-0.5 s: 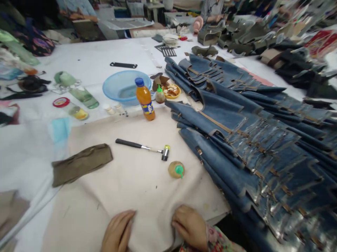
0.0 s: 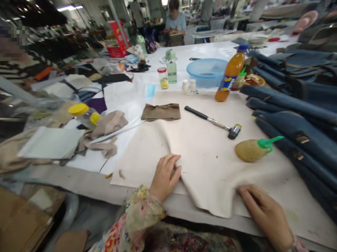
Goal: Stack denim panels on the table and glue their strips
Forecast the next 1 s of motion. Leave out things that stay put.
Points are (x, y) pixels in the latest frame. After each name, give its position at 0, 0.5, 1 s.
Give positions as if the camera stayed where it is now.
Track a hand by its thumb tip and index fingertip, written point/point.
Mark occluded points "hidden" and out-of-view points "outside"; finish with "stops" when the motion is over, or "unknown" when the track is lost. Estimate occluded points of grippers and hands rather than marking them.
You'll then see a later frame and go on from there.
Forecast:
beige table cover sheet: (208, 154) (192, 155) (192, 155)
left hand: (176, 171)/(179, 160) (146, 184)/(148, 175) (142, 183)/(145, 176)
right hand: (240, 194)/(238, 194) (237, 199)/(236, 191) (199, 166)/(193, 145)

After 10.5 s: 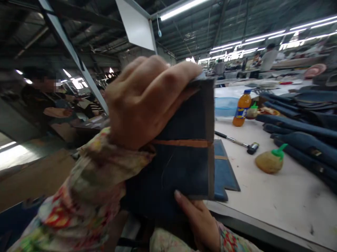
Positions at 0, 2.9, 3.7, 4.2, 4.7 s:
blue denim panel with brown strip: (174, 150) (198, 156) stops
blue denim panel with brown strip: hidden (61, 216) (119, 199) (188, 135) (196, 154)

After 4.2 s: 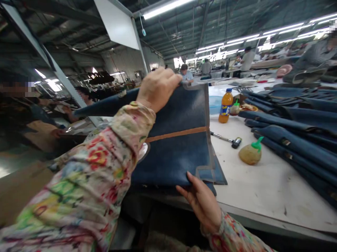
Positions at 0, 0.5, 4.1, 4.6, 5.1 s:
blue denim panel with brown strip: (171, 137) (184, 154) (201, 162) stops
blue denim panel with brown strip: hidden hidden hidden (148, 155) (176, 147)
left hand: (180, 87)/(176, 83) (186, 133)/(190, 130) unknown
right hand: (187, 173)/(185, 174) (183, 175)/(179, 179) outside (172, 210)/(165, 203) (188, 163)/(180, 169)

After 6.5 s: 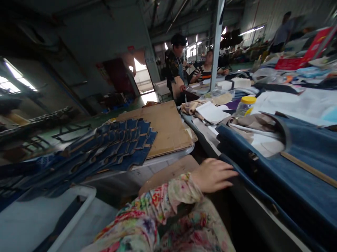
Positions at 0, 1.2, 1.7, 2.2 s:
blue denim panel with brown strip: (138, 148) hidden (237, 140) hidden

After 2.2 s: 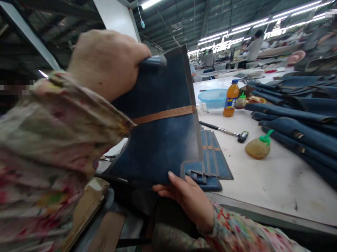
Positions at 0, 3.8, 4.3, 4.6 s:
blue denim panel with brown strip: (155, 119) (195, 156) stops
blue denim panel with brown strip: hidden hidden (19, 208) (118, 160)
right hand: (169, 171)/(161, 176) (194, 162)/(191, 155) outside/(152, 223) (159, 219)/(153, 225)

